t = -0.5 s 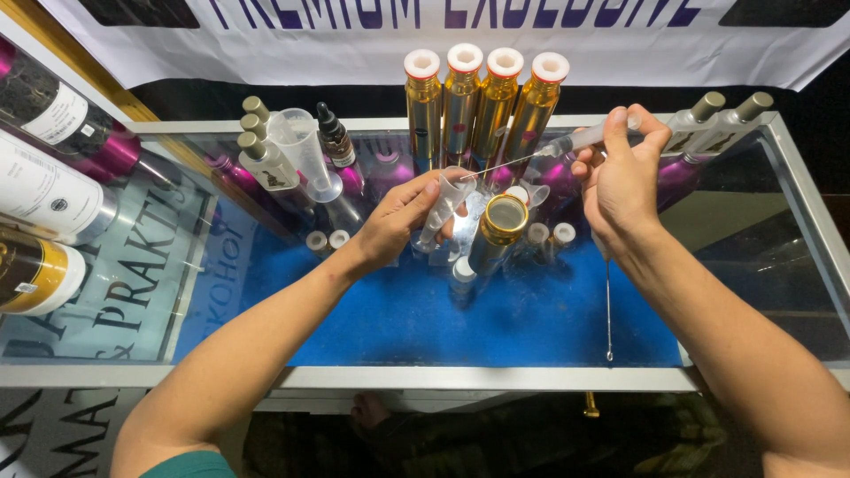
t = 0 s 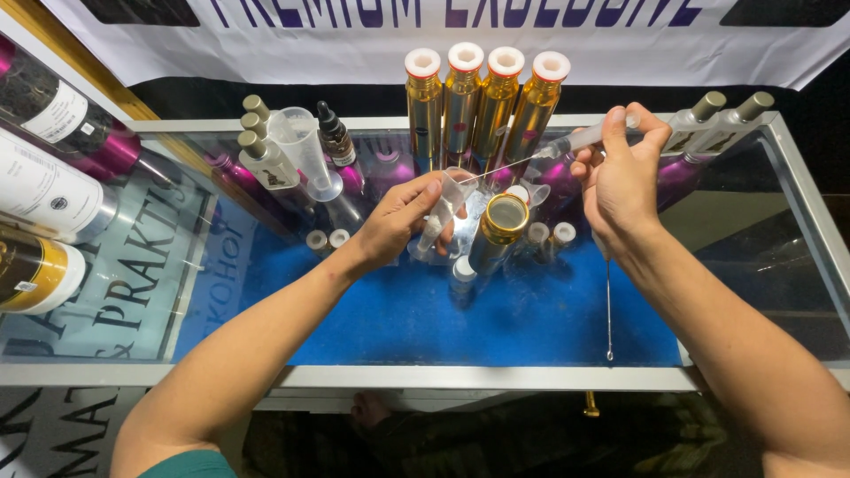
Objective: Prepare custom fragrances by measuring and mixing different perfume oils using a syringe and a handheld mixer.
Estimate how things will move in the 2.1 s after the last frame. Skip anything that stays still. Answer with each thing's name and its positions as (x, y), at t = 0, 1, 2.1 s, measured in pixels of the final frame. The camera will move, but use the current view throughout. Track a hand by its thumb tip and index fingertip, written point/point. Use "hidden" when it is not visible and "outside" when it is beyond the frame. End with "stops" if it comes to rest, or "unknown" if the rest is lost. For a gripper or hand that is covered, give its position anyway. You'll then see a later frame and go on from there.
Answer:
clear plastic measuring cylinder: (444, 210) (443, 214) (436, 181)
left hand: (438, 182)/(470, 175) (390, 156)/(474, 178) (452, 198)/(449, 148)

